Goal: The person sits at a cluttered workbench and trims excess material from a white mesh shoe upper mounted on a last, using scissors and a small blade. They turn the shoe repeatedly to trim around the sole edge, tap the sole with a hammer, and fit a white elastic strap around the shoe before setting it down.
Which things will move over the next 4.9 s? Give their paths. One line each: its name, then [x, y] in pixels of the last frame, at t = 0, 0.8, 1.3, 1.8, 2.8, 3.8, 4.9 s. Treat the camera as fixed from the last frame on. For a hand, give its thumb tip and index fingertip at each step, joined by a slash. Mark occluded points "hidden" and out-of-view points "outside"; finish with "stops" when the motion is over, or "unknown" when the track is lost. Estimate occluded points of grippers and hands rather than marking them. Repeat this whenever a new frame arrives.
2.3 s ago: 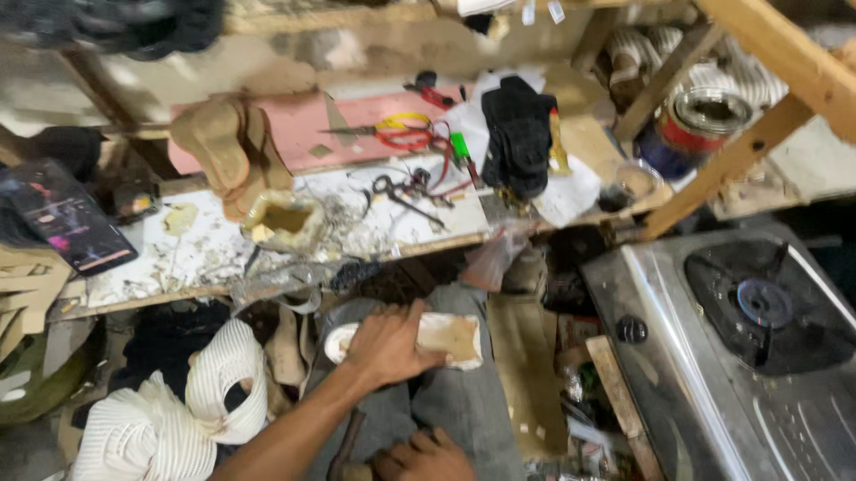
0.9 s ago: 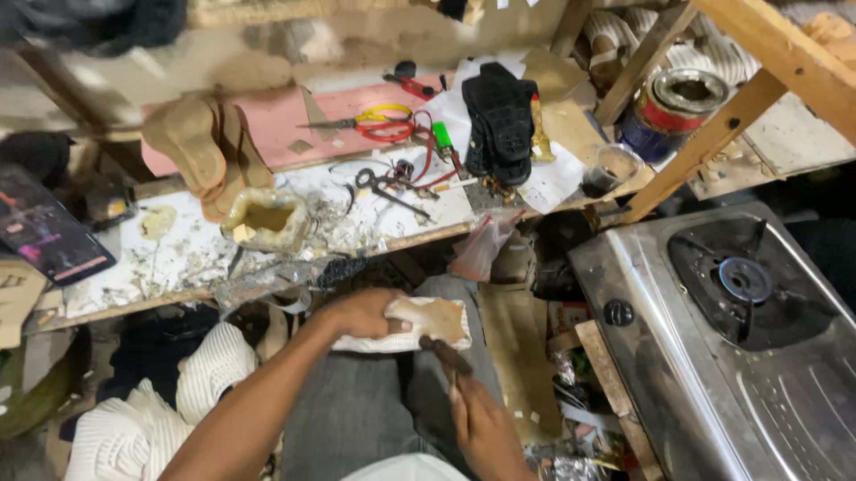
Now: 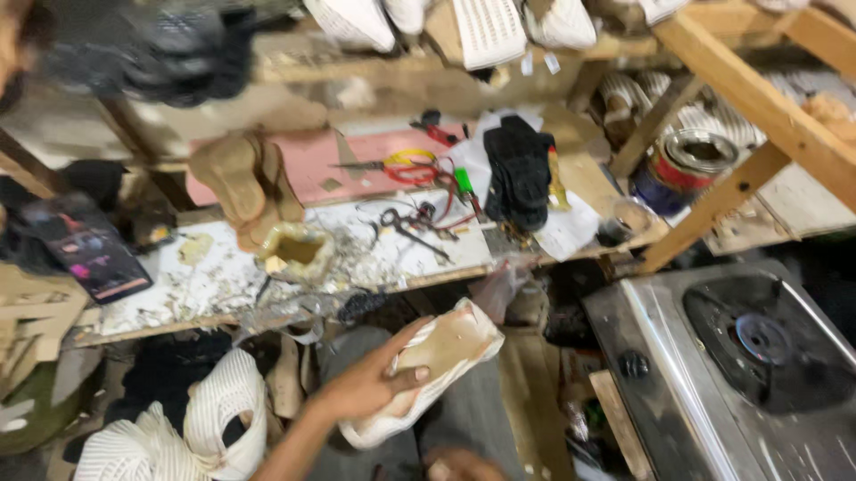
white mesh shoe on a last: [425, 371] [438, 377] [440, 378] [438, 364] [437, 435] [409, 328] [435, 390]
left hand: [428, 374]/[428, 321] [391, 325]/[411, 322] [364, 310]/[389, 305] [333, 305]/[383, 302] [429, 409]/[437, 388] [367, 253]/[385, 260] [393, 371]/[456, 393]
right hand: [423, 454]/[426, 433] [425, 401]/[438, 371] [470, 400]/[487, 368] [465, 410]/[493, 374] [475, 380]/[468, 391] [489, 356]/[466, 333] [490, 326]/[491, 296]

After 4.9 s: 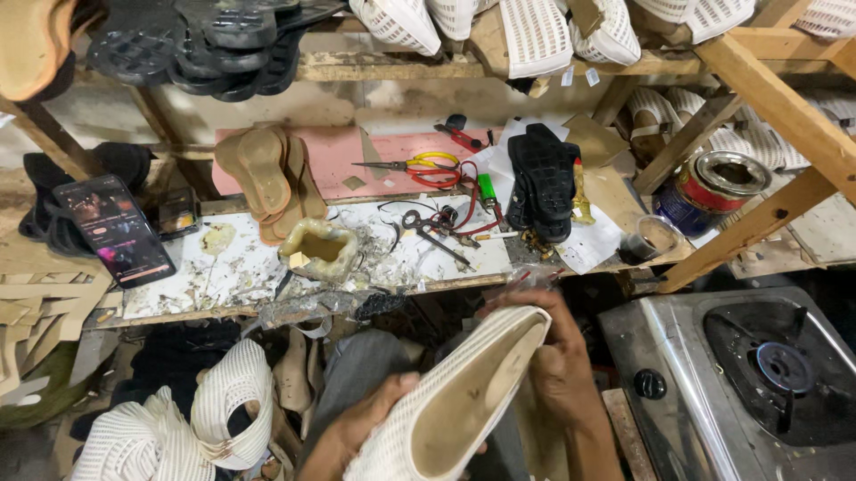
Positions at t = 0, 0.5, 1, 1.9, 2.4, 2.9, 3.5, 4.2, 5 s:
white mesh shoe on a last: [452, 398] [445, 375] [429, 384] [719, 425] [776, 415] [356, 383] [329, 380] [348, 364] [349, 358]
dark metal pincers: [433, 237] [433, 237] [433, 237] [433, 237] [433, 237] [433, 237] [432, 223] [402, 330] [383, 329]
left hand: [410, 376]/[471, 402] [401, 381]/[453, 355] [387, 330]/[430, 340] [536, 360]/[539, 352] [498, 375]/[498, 347] [383, 354]/[366, 304] [326, 334]/[318, 303] [350, 378]/[330, 327] [351, 380]/[332, 321]
right hand: [512, 338]/[514, 308] [493, 382]/[516, 309] [512, 402]/[516, 360] outside [855, 427]/[843, 409] [463, 302]/[459, 287] [441, 232]/[452, 219] [389, 343]/[391, 331] [365, 349]/[369, 359]

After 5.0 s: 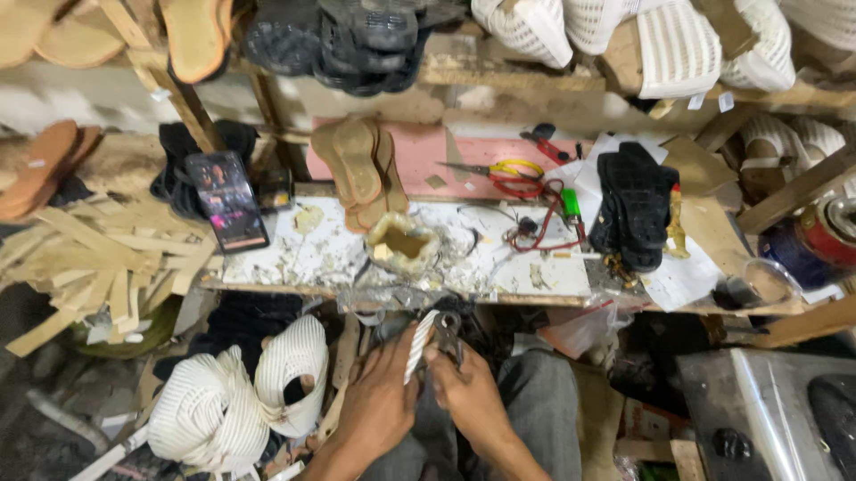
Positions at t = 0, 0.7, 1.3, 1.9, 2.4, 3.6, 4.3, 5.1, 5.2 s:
white mesh shoe on a last: [415, 358] [389, 388] [395, 391] [368, 395] [384, 397] [378, 397] [377, 395] stops
dark metal pincers: [449, 337] [417, 352] [428, 348] [405, 342] [419, 341] [407, 338] [419, 337] [434, 320] [434, 317]
left hand: [413, 379]/[404, 321] [408, 367]/[394, 318] [403, 358]/[394, 327] [380, 340]/[395, 329] [399, 354]/[395, 324] [399, 349]/[395, 320] [399, 345]/[401, 322] [398, 334]/[399, 322] [399, 333]/[399, 320]
right hand: [431, 353]/[432, 363] [437, 370]/[434, 351] [444, 370]/[443, 358] [414, 357]/[420, 347] [452, 369]/[440, 352] [438, 362]/[438, 358] [444, 369]/[439, 356] [431, 340]/[437, 336] [420, 330]/[427, 325]

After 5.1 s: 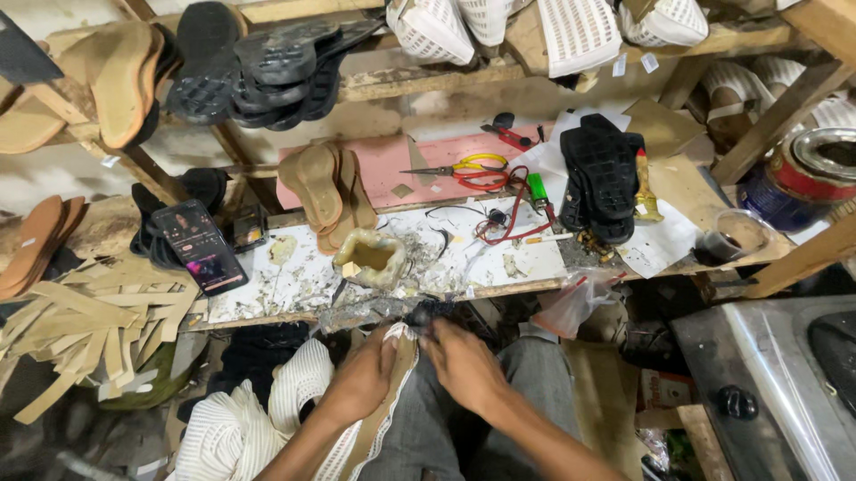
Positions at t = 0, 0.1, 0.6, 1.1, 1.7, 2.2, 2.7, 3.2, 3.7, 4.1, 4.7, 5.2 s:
white mesh shoe on a last: [374, 408] [374, 409] [402, 396] [440, 357] [438, 357] [442, 362] [436, 364] [421, 369] [419, 368] [434, 371] [401, 367] [394, 339]
dark metal pincers: [424, 325] [422, 322] [440, 307] [456, 312] [450, 308] [452, 314] [438, 314] [423, 326] [420, 332] [448, 356] [464, 279] [505, 243]
left hand: [392, 345]/[394, 332] [393, 343]/[394, 331] [417, 326]/[422, 298] [432, 310]/[428, 279] [430, 314]/[429, 283] [432, 316]/[429, 288] [422, 327]/[415, 291] [404, 320]/[405, 291] [400, 319]/[402, 299] [419, 347]/[419, 318] [379, 312]/[381, 297] [375, 288]/[384, 275]
right hand: [425, 346]/[431, 340] [411, 338]/[418, 331] [433, 318]/[439, 312] [475, 335]/[476, 319] [486, 334]/[481, 308] [485, 339]/[482, 310] [482, 353]/[475, 323] [462, 344]/[452, 315] [457, 365]/[452, 342] [441, 375]/[459, 396] [458, 304]/[471, 289] [485, 352]/[493, 336]

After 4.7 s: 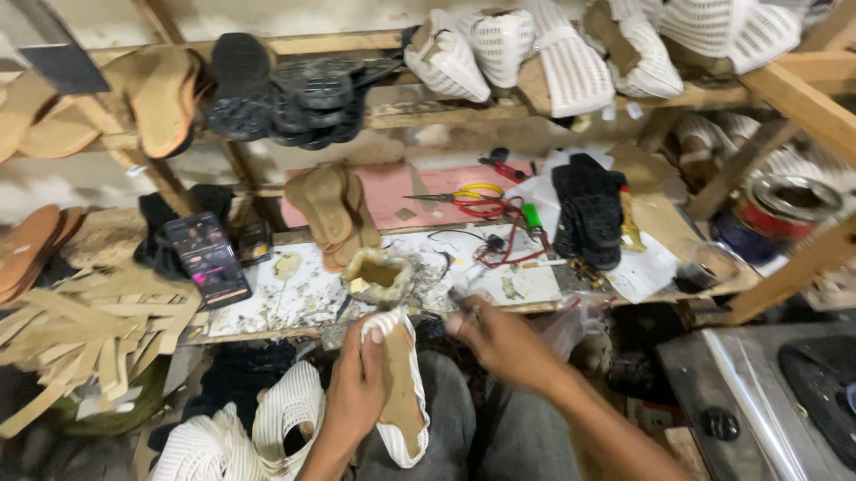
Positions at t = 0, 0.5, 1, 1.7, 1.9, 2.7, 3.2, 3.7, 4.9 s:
white mesh shoe on a last: [399, 387] [391, 360] [408, 361] [397, 366] [394, 367] [438, 422] [435, 413] outside [367, 354]
dark metal hammer: hidden hidden hidden [453, 394] [429, 422] hidden hidden hidden hidden
dark metal pincers: [461, 302] [499, 269] [499, 269] [499, 269] [499, 269] [499, 269] [499, 269] [499, 269] [484, 249]
left hand: [380, 332]/[381, 317] [374, 309]/[382, 296] [390, 307]/[403, 298] [364, 315]/[392, 314] [354, 320]/[378, 316] [486, 441]/[480, 399] [380, 347]/[414, 339] [438, 361]/[447, 362] [373, 313]/[385, 292]
right hand: [456, 326]/[467, 313] [477, 377]/[485, 361] [455, 427]/[444, 420] [444, 405]/[436, 379] [432, 431]/[436, 392] [504, 427]/[497, 428] [514, 425]/[489, 407] outside [486, 268]/[498, 250]

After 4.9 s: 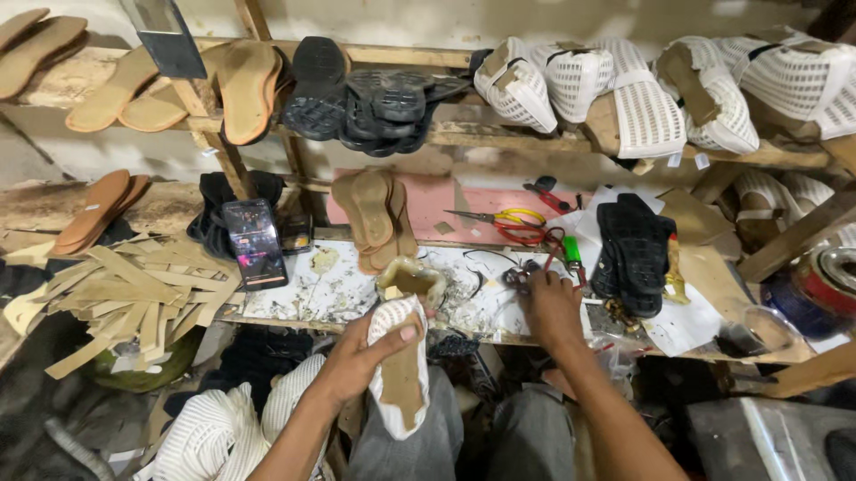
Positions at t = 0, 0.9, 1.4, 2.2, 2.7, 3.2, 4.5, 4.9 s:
white mesh shoe on a last: [399, 367] [457, 362] [433, 367] [423, 371] [437, 376] [429, 375] [441, 386] [412, 381]
dark metal pincers: [520, 281] [497, 362] [457, 347] [446, 348] [462, 354] [450, 365] [451, 371] [425, 368]
left hand: [411, 329]/[422, 309] [468, 361]/[465, 331] [438, 347]/[441, 317] [429, 342]/[420, 330] [435, 355]/[439, 333] [432, 356]/[432, 340] [438, 372]/[449, 340] [420, 349]/[434, 348]
right hand: [519, 299]/[533, 284] [506, 385]/[510, 376] [461, 365]/[470, 349] [470, 386]/[470, 370] [478, 410]/[479, 384] [476, 405]/[471, 375] [472, 420]/[476, 406] [454, 417]/[449, 381]

